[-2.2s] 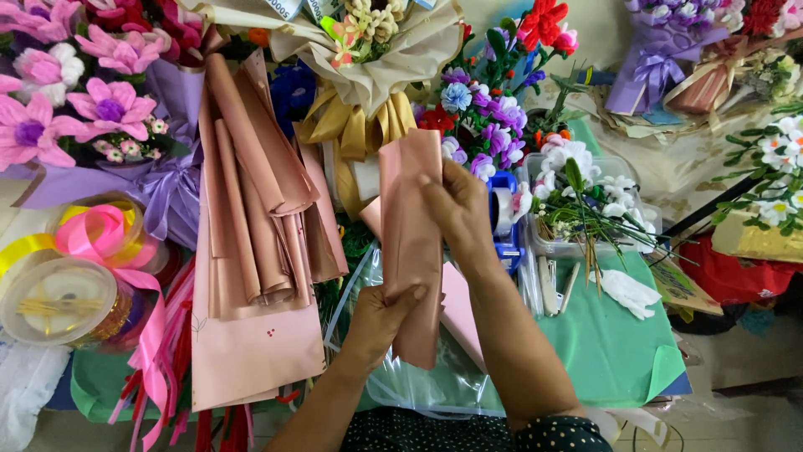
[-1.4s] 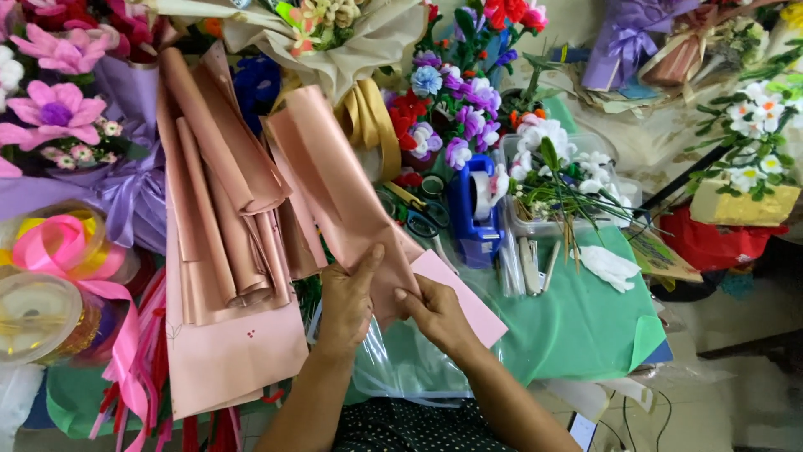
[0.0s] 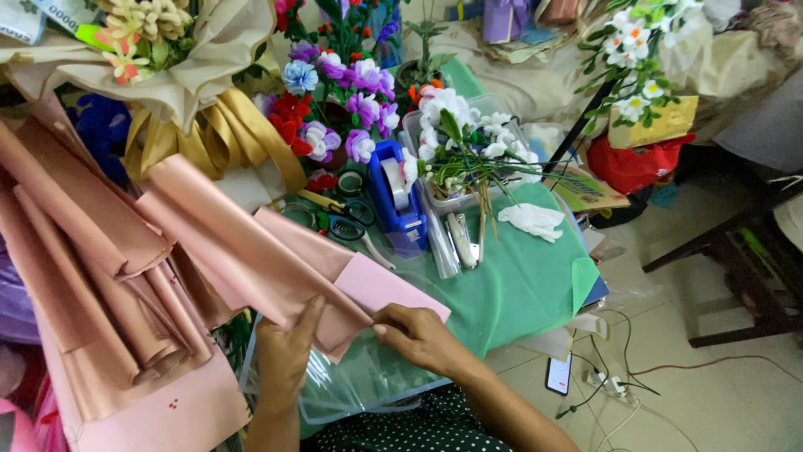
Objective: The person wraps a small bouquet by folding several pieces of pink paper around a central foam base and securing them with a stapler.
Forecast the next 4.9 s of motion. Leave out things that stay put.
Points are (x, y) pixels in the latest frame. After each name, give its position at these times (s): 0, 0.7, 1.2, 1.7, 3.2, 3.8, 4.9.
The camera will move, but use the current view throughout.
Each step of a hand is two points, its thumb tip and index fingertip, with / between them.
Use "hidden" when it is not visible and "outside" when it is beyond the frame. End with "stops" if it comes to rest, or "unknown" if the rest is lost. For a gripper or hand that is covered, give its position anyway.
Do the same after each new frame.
rose-gold wrapping paper sheet: (251, 261) (238, 256) (243, 253) (235, 258) (223, 264) (234, 260) (229, 256)
left hand: (321, 304)/(314, 293) (312, 292)/(309, 293) (316, 285)/(308, 289) (314, 297)/(309, 301) (301, 304)/(295, 306) (307, 301)/(295, 304) (311, 298)/(303, 298)
right hand: (377, 328)/(372, 329) (528, 145)/(520, 139) (568, 139)/(568, 127) (541, 170)/(541, 165) (455, 170)/(451, 150) (497, 175)/(510, 182) (474, 257)/(472, 246)

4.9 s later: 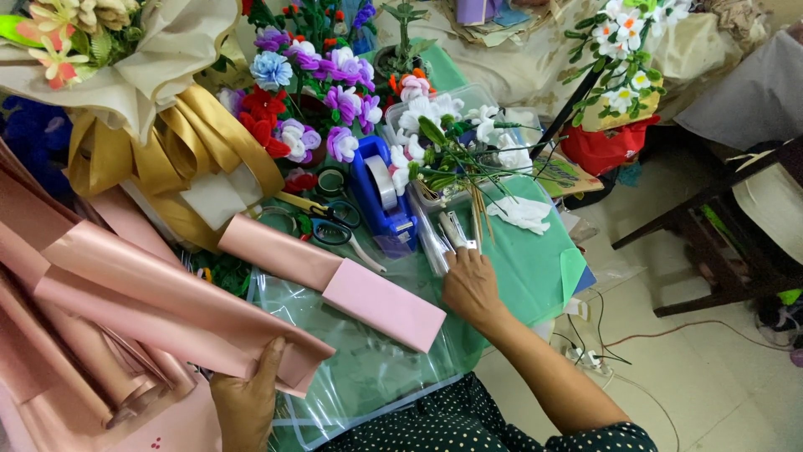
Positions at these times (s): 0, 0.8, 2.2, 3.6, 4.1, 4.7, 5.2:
rose-gold wrapping paper sheet: (176, 308) (218, 283) (266, 267) (302, 280) (298, 286) (294, 273) (287, 263)
small black and silver stapler: (478, 235) (475, 276) (346, 355) (336, 351) (348, 341) (337, 344) (401, 315)
left hand: (278, 345)/(269, 344) (304, 324)/(301, 331) (338, 329)/(330, 314) (330, 327)/(332, 317) (351, 330)/(338, 318) (316, 308)/(326, 337) (302, 301)/(300, 319)
right hand: (454, 275)/(451, 262) (475, 282)/(476, 282) (361, 341)/(349, 323) (359, 336)/(368, 331) (352, 329)/(370, 329) (348, 331)/(359, 326) (420, 290)/(390, 286)

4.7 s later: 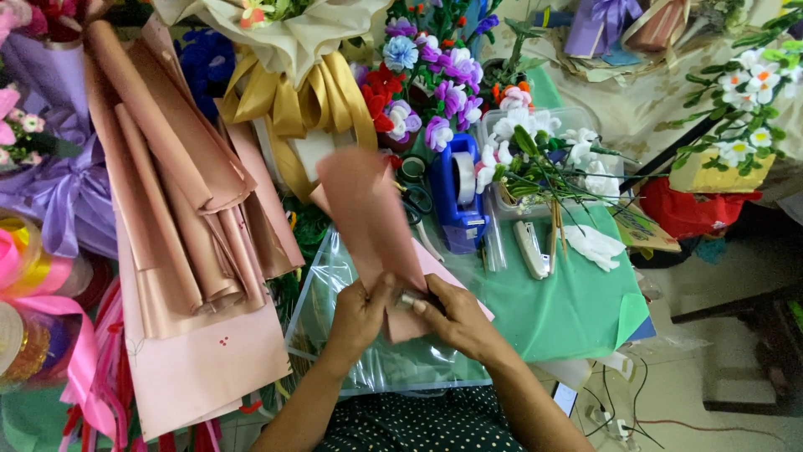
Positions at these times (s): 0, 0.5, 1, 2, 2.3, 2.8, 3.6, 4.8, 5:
rose-gold wrapping paper sheet: (376, 239) (369, 230) (355, 224) (355, 234) stops
small black and silver stapler: (420, 303) (476, 299) (449, 296) (423, 299) (413, 296) (424, 295) (506, 295) (503, 266) (502, 262)
left hand: (391, 274)/(390, 304) (376, 267)/(369, 283) (395, 272)/(364, 244) (416, 300)/(417, 298) (404, 294)/(420, 281) (447, 317)/(445, 278) (473, 331)/(466, 290) (354, 251)/(330, 227) (353, 266)/(328, 238)
right hand: (415, 303)/(424, 304) (489, 287)/(459, 277) (457, 305)/(447, 292) (433, 301)/(437, 296) (432, 306)/(435, 291) (446, 308)/(441, 259) (520, 274)/(507, 268) (465, 147)/(465, 162) (403, 181)/(413, 179)

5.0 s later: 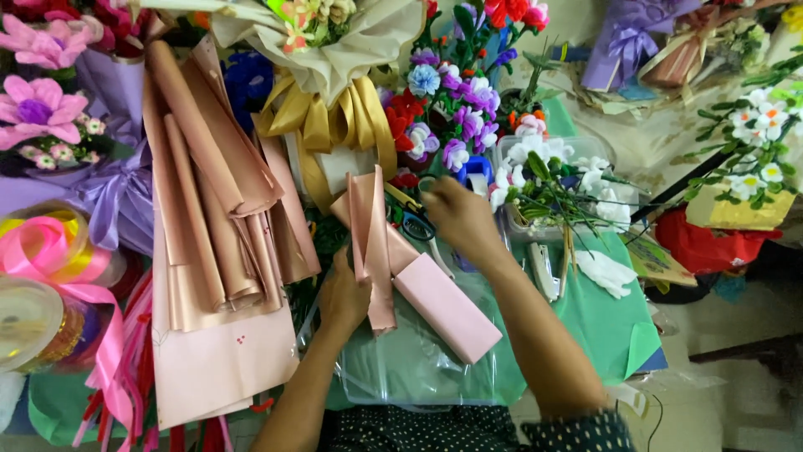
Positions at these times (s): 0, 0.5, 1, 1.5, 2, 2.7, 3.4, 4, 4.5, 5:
rose-gold wrapping paper sheet: (371, 249) (372, 238) (331, 219) (341, 269) (294, 295) (346, 251) stops
rose-gold wrapping paper sheet: (220, 136) (220, 136) (220, 136) (220, 136) (220, 136) (220, 136) (207, 130) (214, 137) (245, 189) (251, 215)
left hand: (368, 279)/(346, 251) (371, 272)/(365, 254) (392, 284)/(356, 245) (353, 292)/(358, 282) (323, 328)/(305, 315) (371, 272)/(334, 228) (251, 210)/(227, 180) (244, 178)/(232, 188) (229, 223)/(234, 227) (199, 276)/(199, 291)
right hand: (421, 199)/(430, 198) (548, 205)/(538, 216) (408, 282)/(398, 247) (403, 315)/(393, 293) (372, 325)/(368, 308) (401, 293)/(411, 251) (261, 190)/(271, 174) (252, 213)/(253, 210) (285, 204)/(295, 186) (322, 214)/(318, 209)

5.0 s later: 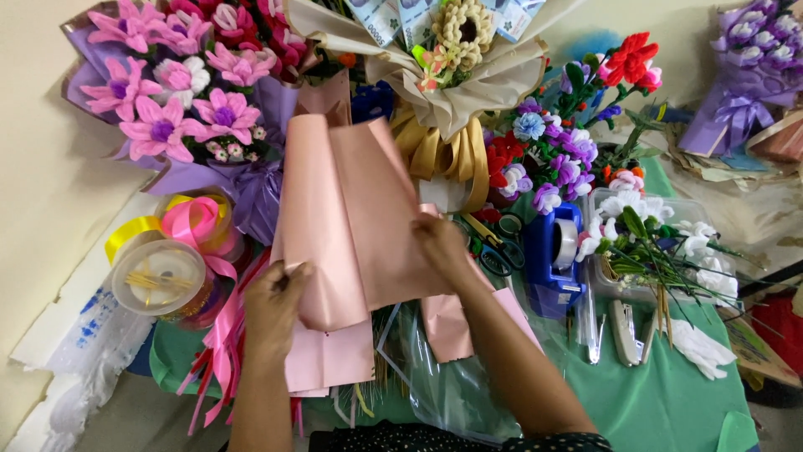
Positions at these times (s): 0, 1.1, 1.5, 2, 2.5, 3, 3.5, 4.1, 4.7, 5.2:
rose-gold wrapping paper sheet: (358, 220) (479, 294) (493, 279) (498, 278) (539, 357) (584, 381) (566, 391) (559, 377) (522, 339) (507, 300)
left hand: (313, 265)/(310, 278) (497, 348)/(502, 330) (499, 347)/(504, 310) (501, 319)/(481, 319) (486, 376)/(494, 373) (497, 380)/(511, 371) (504, 383)/(520, 364) (501, 358)/(508, 356) (476, 313)/(468, 329) (469, 284)/(460, 295)
right hand: (415, 231)/(410, 225) (512, 329)/(505, 317) (506, 335)/(510, 303) (487, 351)/(501, 313) (611, 334)/(618, 270) (618, 346)/(601, 331) (601, 330)/(600, 339) (596, 312)/(606, 328) (539, 335)/(529, 308) (521, 304)/(524, 290)

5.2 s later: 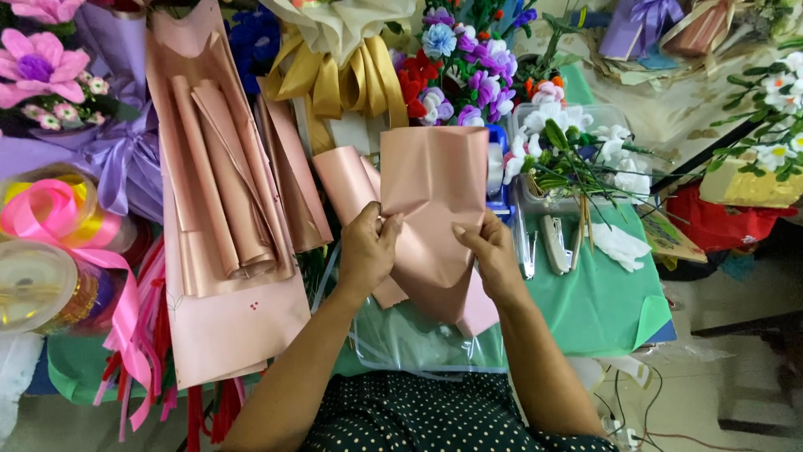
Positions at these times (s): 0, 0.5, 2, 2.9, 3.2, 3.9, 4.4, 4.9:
rose-gold wrapping paper sheet: (433, 226) (446, 260) (427, 232) (429, 235) (418, 236) (421, 230) stops
left hand: (399, 218)/(392, 230) (417, 251)/(410, 255) (398, 232)/(392, 239) (410, 232)/(402, 240) (404, 230)/(395, 233) (405, 233)/(398, 236) (405, 230)/(396, 241) (391, 215)/(377, 200)
right hand: (453, 228)/(455, 214) (459, 224)/(458, 223) (454, 245)/(472, 230) (471, 245)/(477, 244) (437, 330)/(432, 273) (472, 298)/(443, 275) stops

